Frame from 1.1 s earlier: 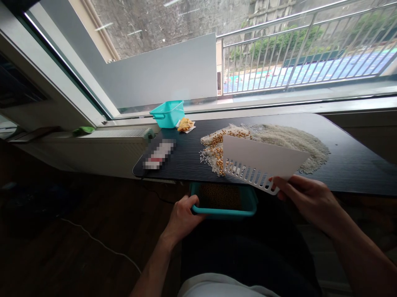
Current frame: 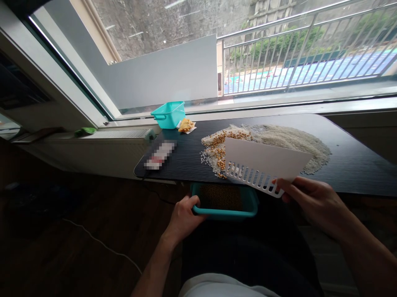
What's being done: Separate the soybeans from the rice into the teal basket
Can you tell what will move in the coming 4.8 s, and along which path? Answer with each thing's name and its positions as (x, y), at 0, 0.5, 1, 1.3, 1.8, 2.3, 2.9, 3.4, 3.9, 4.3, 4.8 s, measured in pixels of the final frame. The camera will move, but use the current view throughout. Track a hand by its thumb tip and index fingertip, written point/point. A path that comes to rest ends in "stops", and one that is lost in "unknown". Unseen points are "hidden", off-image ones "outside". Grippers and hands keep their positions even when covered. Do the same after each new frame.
white slotted plastic scraper: (264, 166) (263, 165) (260, 165) (260, 165) (260, 166) (261, 167) (256, 167) (254, 163) (242, 159) (240, 160) (226, 165)
teal basket with soybeans: (224, 201) (224, 202) (221, 205) (221, 205) (221, 204) (221, 204) (221, 204) (221, 204) (214, 205) (209, 204) (208, 205)
left hand: (202, 211)/(197, 212) (201, 212)/(195, 213) (198, 214)/(189, 217) (198, 214)/(189, 217) (199, 214)/(189, 217) (199, 213)/(190, 216) (198, 214)/(190, 216) (199, 214)/(190, 216) (193, 212)/(182, 215) (189, 212)/(178, 214) (188, 213)/(176, 214)
right hand: (275, 180)/(276, 191) (272, 179)/(272, 189) (270, 179)/(270, 188) (269, 180)/(268, 188) (270, 179)/(270, 189) (272, 182)/(271, 192) (266, 180)/(268, 191) (264, 176)/(267, 187) (250, 169)/(256, 182) (249, 170)/(255, 183) (238, 175)/(244, 187)

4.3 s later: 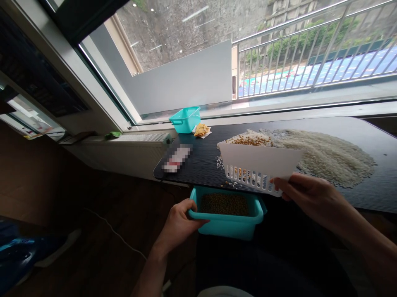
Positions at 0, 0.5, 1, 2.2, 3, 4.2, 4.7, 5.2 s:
white slotted plastic scraper: (259, 167) (245, 173) (302, 167) (317, 166) (295, 164) (291, 179) (297, 181) (297, 183)
teal basket with soybeans: (225, 212) (223, 213) (240, 217) stops
left hand: (205, 218)/(193, 218) (203, 219)/(191, 219) (216, 221)/(204, 221) stops
right hand: (270, 180)/(277, 193) (258, 184)/(264, 197) (313, 184)/(312, 196) (317, 186)/(313, 196) (301, 181)/(302, 191) (304, 200)/(306, 212) (308, 205)/(306, 212) (311, 204)/(309, 211)

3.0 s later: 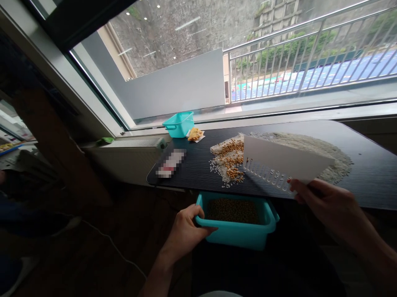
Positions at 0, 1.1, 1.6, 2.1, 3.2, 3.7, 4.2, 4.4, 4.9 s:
white slotted plastic scraper: (282, 166) (278, 180) (284, 182) (284, 184) (270, 183) (264, 181) (291, 175) (272, 182) (285, 167)
right hand: (288, 181)/(289, 191) (290, 200)/(294, 211) (294, 205)/(293, 211) (297, 203)/(297, 210) (284, 199)/(287, 209) (274, 201)/(274, 208) (295, 199)/(296, 206) (280, 205)/(280, 208) (292, 187)/(294, 196)

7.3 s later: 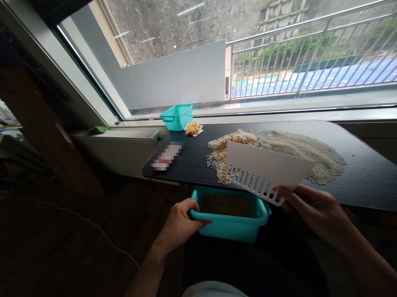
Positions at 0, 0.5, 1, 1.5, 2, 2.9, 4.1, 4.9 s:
white slotted plastic scraper: (265, 172) (261, 172) (268, 165) (263, 168) (263, 167) (260, 168) (263, 175) (252, 173)
right hand: (274, 187)/(273, 196) (268, 187)/(267, 193) (274, 180)/(277, 192) (271, 181)/(274, 192) (272, 181)/(274, 192) (269, 180)/(271, 191) (276, 192)/(274, 201) (262, 185)/(265, 196)

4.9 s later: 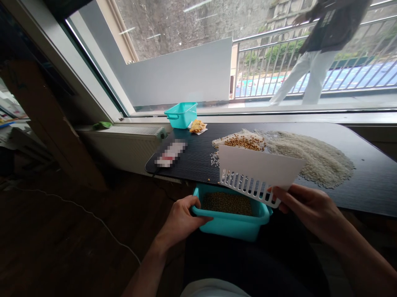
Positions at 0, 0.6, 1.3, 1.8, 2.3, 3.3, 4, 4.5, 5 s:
white slotted plastic scraper: (257, 173) (230, 166) (236, 170) (254, 175) (262, 173) (295, 170) (294, 169) (285, 172) (278, 168)
teal basket with soybeans: (231, 212) (215, 205) (220, 209) (240, 214) (243, 211) (244, 216) stops
left hand: (207, 216)/(196, 215) (196, 211)/(184, 210) (200, 213)/(187, 210) (218, 217)/(205, 211) (218, 217)/(206, 210) (218, 217)/(206, 213) stops
right hand: (268, 186)/(270, 197) (238, 177)/(248, 191) (247, 185)/(248, 196) (266, 190)/(261, 196) (271, 188)/(268, 198) (304, 185)/(301, 200) (304, 185)/(304, 199) (294, 186)/(293, 197) (285, 180)/(285, 192)

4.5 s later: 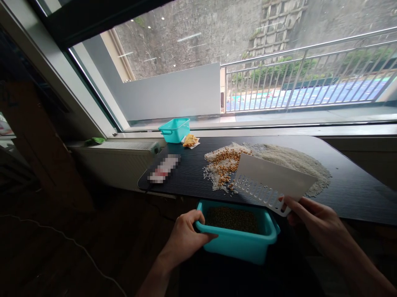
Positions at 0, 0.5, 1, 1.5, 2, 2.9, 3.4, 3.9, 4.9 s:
white slotted plastic scraper: (270, 182) (264, 180) (263, 181) (260, 182) (260, 185) (253, 188) (259, 186) (287, 177) (258, 168)
right hand: (279, 196)/(281, 207) (271, 191)/(273, 202) (270, 192)/(273, 205) (272, 193)/(273, 204) (273, 195)/(272, 207) (265, 200)/(267, 213) (266, 201)/(266, 211) (289, 193)/(290, 204) (267, 184)/(270, 194)

